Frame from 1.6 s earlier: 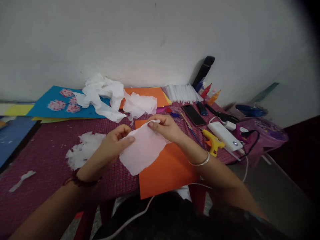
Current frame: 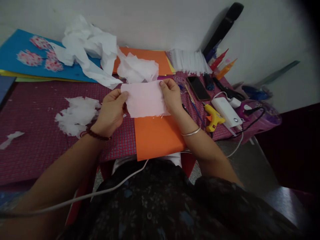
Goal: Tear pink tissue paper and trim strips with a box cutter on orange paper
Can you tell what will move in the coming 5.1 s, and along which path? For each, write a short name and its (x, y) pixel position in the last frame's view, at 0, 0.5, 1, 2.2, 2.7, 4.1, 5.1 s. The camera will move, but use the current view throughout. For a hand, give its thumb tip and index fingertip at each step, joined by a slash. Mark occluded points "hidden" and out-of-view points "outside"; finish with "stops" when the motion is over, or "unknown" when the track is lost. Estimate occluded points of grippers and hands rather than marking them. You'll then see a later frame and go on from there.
pink tissue sheet: (145, 99) (142, 97) (138, 97) (146, 101) (137, 100) (143, 110) (144, 107)
left hand: (129, 91)/(127, 95) (138, 96)/(134, 94) (119, 85)/(119, 86) (132, 91)/(126, 102) (133, 99)/(130, 86) (128, 89)/(135, 101) (140, 105)/(140, 103)
right hand: (159, 76)/(160, 85) (154, 83)/(154, 81) (150, 88)/(153, 83) (150, 92)/(151, 89) (141, 101)/(146, 106) (141, 106)/(147, 107) (137, 106)/(146, 107)

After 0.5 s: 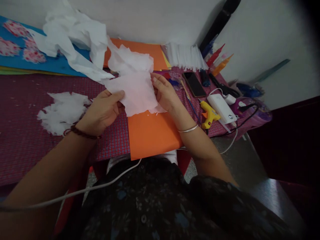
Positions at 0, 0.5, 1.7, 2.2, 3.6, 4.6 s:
pink tissue sheet: (136, 93) (132, 94) (140, 97) (130, 96) (136, 106) (138, 103)
left hand: (131, 92)/(127, 89) (110, 80)/(110, 81) (123, 86)/(118, 98) (125, 94)/(122, 80) (118, 83)/(127, 97) (134, 101)/(133, 100)
right hand: (149, 78)/(149, 76) (144, 83)/(148, 79) (144, 88)/(145, 84) (133, 97)/(140, 102) (134, 103)/(140, 104) (130, 102)/(140, 103)

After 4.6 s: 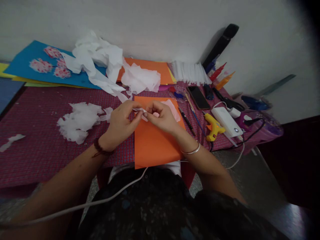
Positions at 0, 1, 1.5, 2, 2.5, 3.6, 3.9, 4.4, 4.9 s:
pink tissue sheet: (146, 115) (148, 118) (147, 120) (148, 123) (147, 122) (148, 107) (144, 109) (143, 111) (145, 111)
left hand: (142, 113)/(142, 111) (143, 116)/(143, 113) (145, 116)/(141, 109) (149, 119)/(144, 115) (146, 116)/(143, 117) (138, 110)/(138, 105) (135, 105)/(133, 104) (133, 102)/(129, 101) unknown
right hand: (139, 114)/(147, 114) (143, 113)/(146, 115) (143, 115)/(145, 117) (141, 118)/(147, 120) (143, 113)/(146, 117) (162, 93)/(162, 97) (164, 91)/(161, 96) (153, 103)/(151, 105) (151, 104)/(152, 99)

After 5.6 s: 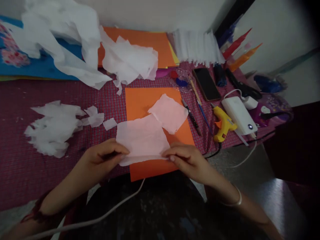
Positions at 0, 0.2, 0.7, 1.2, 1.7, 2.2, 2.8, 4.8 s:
pink tissue sheet: (142, 140) (141, 142) (141, 143) (158, 143) (156, 143) (156, 142) (154, 140) (158, 120)
left hand: (125, 154)/(128, 158) (122, 159)/(127, 160) (125, 174)/(142, 163) (140, 181)/(151, 174) (139, 157)/(144, 158) (142, 139)/(141, 144) (144, 134)/(143, 132) (138, 117)/(143, 120)
right hand: (169, 155)/(162, 158) (171, 161)/(162, 158) (164, 155)/(156, 138) (167, 163)/(163, 159) (177, 150)/(174, 150) (177, 139)/(175, 141) (173, 134)/(172, 132) (158, 133)/(160, 124)

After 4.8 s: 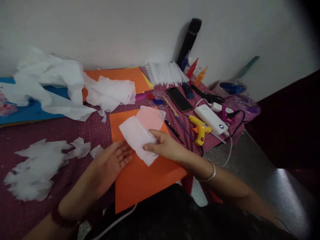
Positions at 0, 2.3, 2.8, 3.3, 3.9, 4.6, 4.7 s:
pink tissue sheet: (138, 139) (125, 155) (120, 185) (120, 183) (130, 166) (139, 161) (139, 161)
black and blue box cutter: (187, 91) (205, 106) (158, 148) (159, 149) (159, 149) (174, 142) (178, 146)
left hand: (121, 140)/(127, 142) (117, 148)/(113, 153) (112, 178)/(109, 172) (113, 181)/(104, 180) (115, 170)/(132, 160) (139, 157)/(145, 153) (139, 158)/(146, 150)
right hand: (139, 150)/(142, 142) (210, 112)/(204, 112) (166, 155)/(160, 143) (135, 170)/(141, 170) (141, 147)/(140, 146) (186, 147)/(176, 138) (192, 148)/(181, 140)

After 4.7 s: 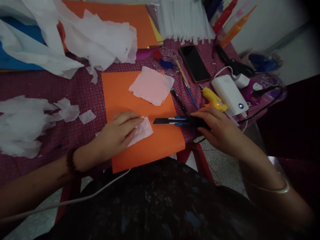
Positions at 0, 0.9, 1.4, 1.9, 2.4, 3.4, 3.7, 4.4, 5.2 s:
pink tissue sheet: (136, 133) (136, 134) (136, 134) (135, 137) (137, 136) (137, 137) (131, 139) (128, 141) (128, 143)
black and blue box cutter: (182, 122) (169, 125) (167, 125) (167, 133) (176, 140) (169, 148) (172, 147) (168, 136) (169, 139)
left hand: (136, 129)/(145, 123) (139, 137)/(150, 127) (134, 132)/(147, 130) (134, 132)/(150, 127) (134, 132)/(150, 127) (134, 131)/(150, 126) (139, 122)/(148, 115) (146, 127)/(154, 116) (146, 129)/(154, 117)
right hand: (199, 125)/(187, 115) (189, 122)/(172, 116) (180, 122)/(168, 118) (185, 134)/(173, 127) (192, 144)/(181, 133) (184, 157)/(176, 144) (186, 154)/(177, 141) (181, 138)/(168, 128) (181, 141)/(168, 132)

